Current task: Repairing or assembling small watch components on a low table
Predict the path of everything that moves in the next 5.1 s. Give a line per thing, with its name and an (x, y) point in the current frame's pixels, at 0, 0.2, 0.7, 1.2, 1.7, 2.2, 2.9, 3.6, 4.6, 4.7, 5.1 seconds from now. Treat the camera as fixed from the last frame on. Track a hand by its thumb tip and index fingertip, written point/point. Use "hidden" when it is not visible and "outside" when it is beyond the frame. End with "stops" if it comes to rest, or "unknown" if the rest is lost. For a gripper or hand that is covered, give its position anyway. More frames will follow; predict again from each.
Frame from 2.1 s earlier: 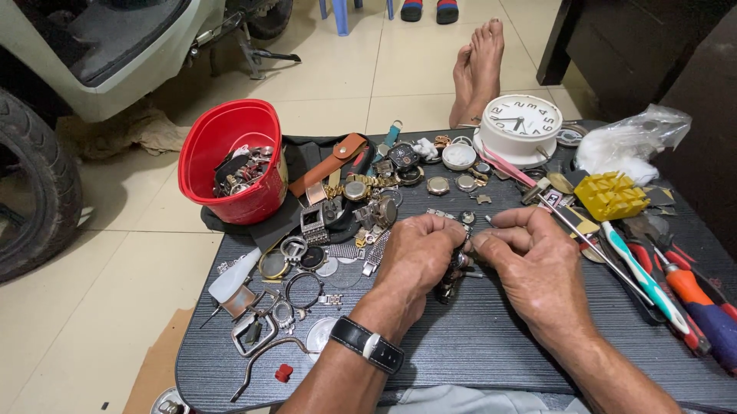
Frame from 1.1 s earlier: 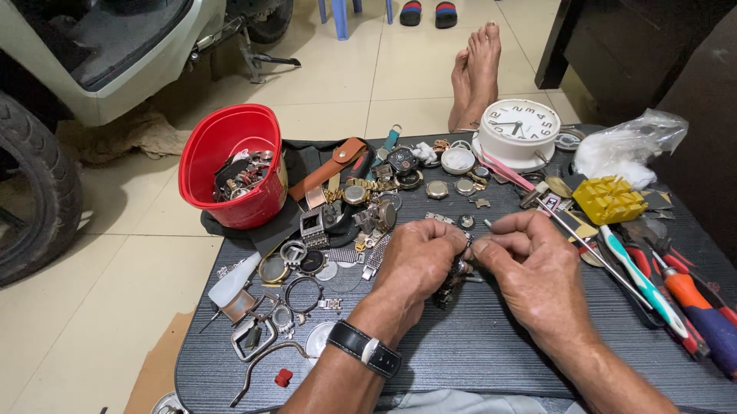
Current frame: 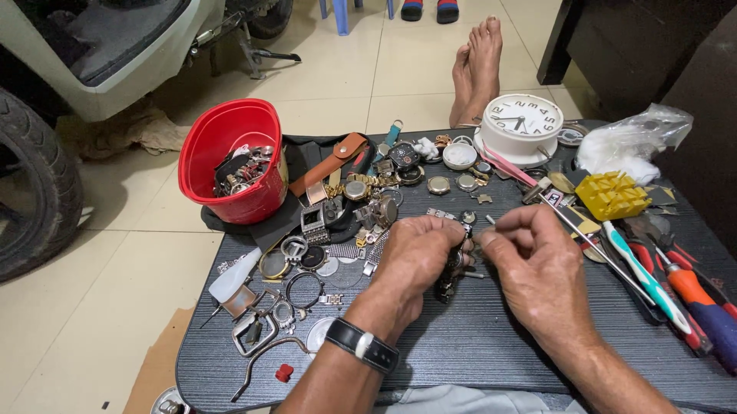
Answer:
dark metal-band wristwatch: (456, 265) (457, 254) (460, 258) (460, 259) (462, 256) (459, 255) (458, 254) (458, 258) (467, 256) stops
left hand: (459, 236)/(468, 239) (457, 220)/(466, 232) (459, 225)/(466, 236) (461, 225)/(468, 238) (455, 223)/(461, 231) (449, 221)/(455, 230) (455, 226)/(455, 229) (460, 229)/(466, 235) (463, 235)/(470, 247) stops
right hand: (486, 241)/(497, 231) (492, 241)/(501, 217) (488, 234)/(506, 214) (488, 234)/(502, 215) (489, 232)/(505, 213) (486, 238)/(489, 211) (482, 238)/(486, 213) (487, 241)/(497, 218) stops

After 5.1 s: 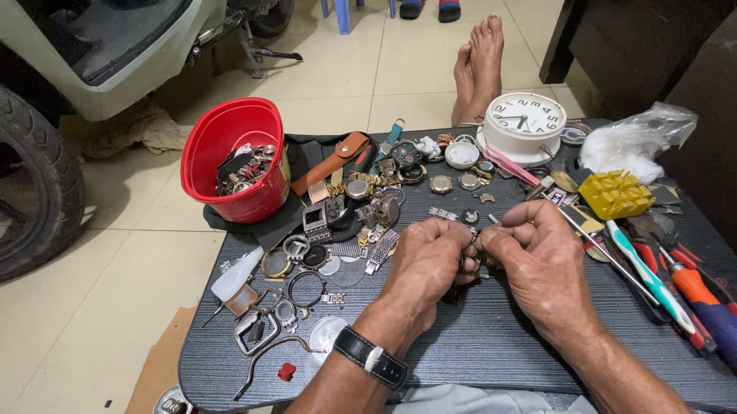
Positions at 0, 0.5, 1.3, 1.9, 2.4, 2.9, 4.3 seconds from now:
right hand: (490, 239)/(501, 222) (490, 239)/(502, 225) (493, 238)/(481, 223) (498, 237)/(485, 226) (497, 238)/(483, 226) (493, 235)/(502, 213) (497, 242)/(504, 225)

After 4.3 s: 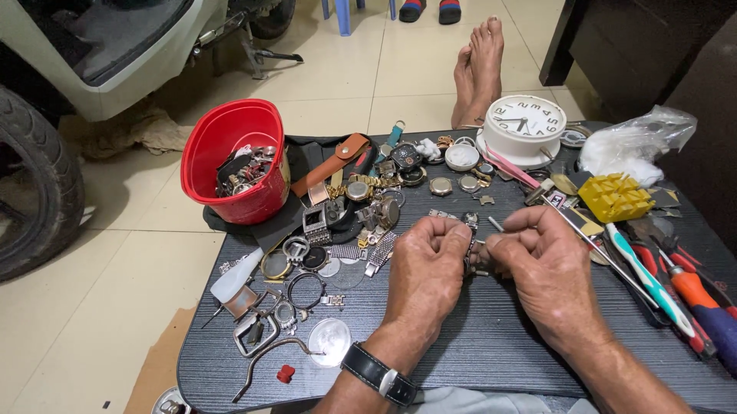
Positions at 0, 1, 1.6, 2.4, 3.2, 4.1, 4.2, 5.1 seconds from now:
dark metal-band wristwatch: (474, 255) (460, 264) (479, 248) (476, 254) (476, 230) hidden hidden hidden
left hand: (467, 235)/(470, 236) (469, 230)/(475, 247) (474, 235)/(477, 245) (464, 231)/(471, 241) (471, 236)/(464, 220) (433, 209)/(435, 212) (425, 208)/(430, 214) (426, 214)/(430, 222)
right hand: (497, 245)/(503, 228) (496, 243)/(503, 225) (495, 245)/(510, 232) (493, 243)/(501, 231) (490, 236)/(479, 230) (534, 236)/(531, 222) (539, 235)/(536, 219) (456, 231)/(487, 191)

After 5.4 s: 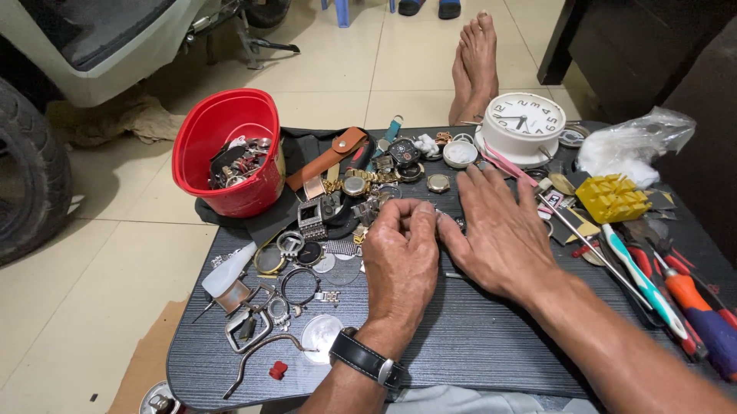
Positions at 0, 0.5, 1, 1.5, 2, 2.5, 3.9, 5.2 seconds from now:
left hand: (428, 210)/(431, 216) (427, 211)/(429, 217) (404, 194)/(405, 195) (413, 237)/(407, 243) (416, 237)/(409, 244) (391, 204)/(399, 209) (458, 179)/(461, 175) (485, 251)/(481, 236)
right hand: (443, 221)/(466, 179) (461, 280)/(472, 234) (480, 266)/(488, 243) (490, 256)/(495, 247) (480, 203)/(481, 206) (501, 192)/(503, 189) (534, 196)/(535, 179) (530, 254)/(520, 240)

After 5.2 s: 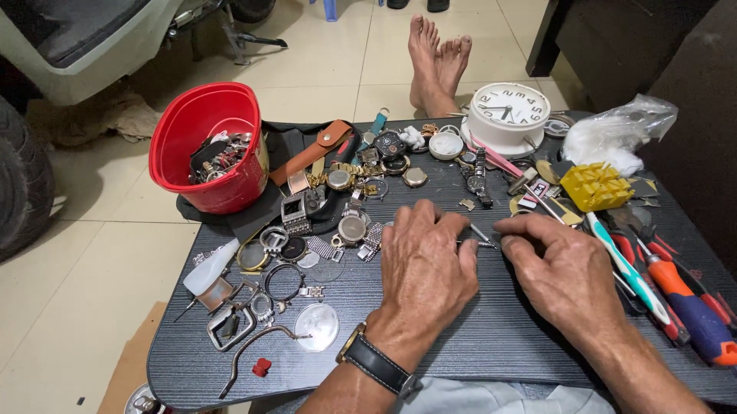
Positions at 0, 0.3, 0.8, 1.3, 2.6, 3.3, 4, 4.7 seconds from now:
left hand: (468, 244)/(464, 229) (449, 229)/(441, 211) (487, 231)/(444, 196) (461, 243)/(434, 202) (434, 256)/(430, 256) (417, 282)/(400, 250) (381, 230)/(371, 211) (367, 224)/(362, 217)
right hand: (512, 246)/(503, 233) (510, 242)/(501, 234) (509, 245)/(502, 235) (505, 246)/(498, 230) (460, 250)/(454, 233) (426, 264)/(412, 251) (444, 248)/(437, 235) (460, 238)/(460, 232)

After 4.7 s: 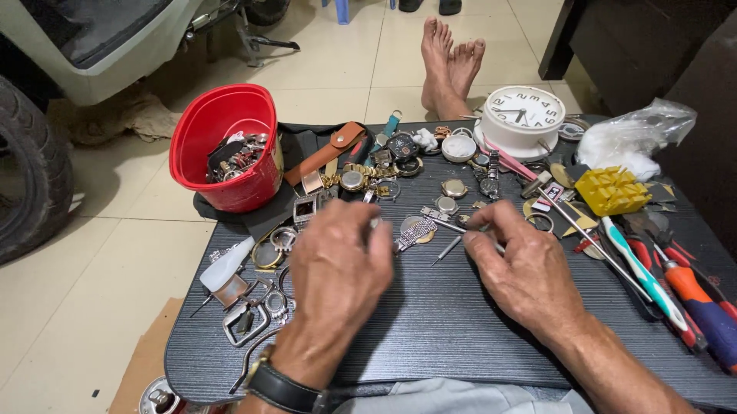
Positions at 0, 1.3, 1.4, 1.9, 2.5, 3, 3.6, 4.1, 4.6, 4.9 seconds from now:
short metal rod: (448, 247) (448, 247) (446, 244) (453, 228) (453, 228) (453, 228) (453, 228) (453, 228) hidden hidden
left hand: (380, 223)/(374, 217) (403, 228)/(389, 221) (415, 228)/(400, 219) (373, 217)/(363, 205) (347, 194)/(348, 193) (325, 189)/(328, 189) (364, 253)/(362, 257) (369, 242)/(365, 253) (423, 194)/(423, 200) (453, 189)/(450, 193)
right hand: (473, 239)/(472, 233) (455, 252)/(453, 248) (460, 248)/(459, 247) (474, 233)/(472, 225) (472, 234)/(468, 229) (470, 236)/(467, 230) (472, 236)/(468, 230) (469, 235)/(471, 236) (471, 238)/(466, 230) (473, 238)/(469, 229)

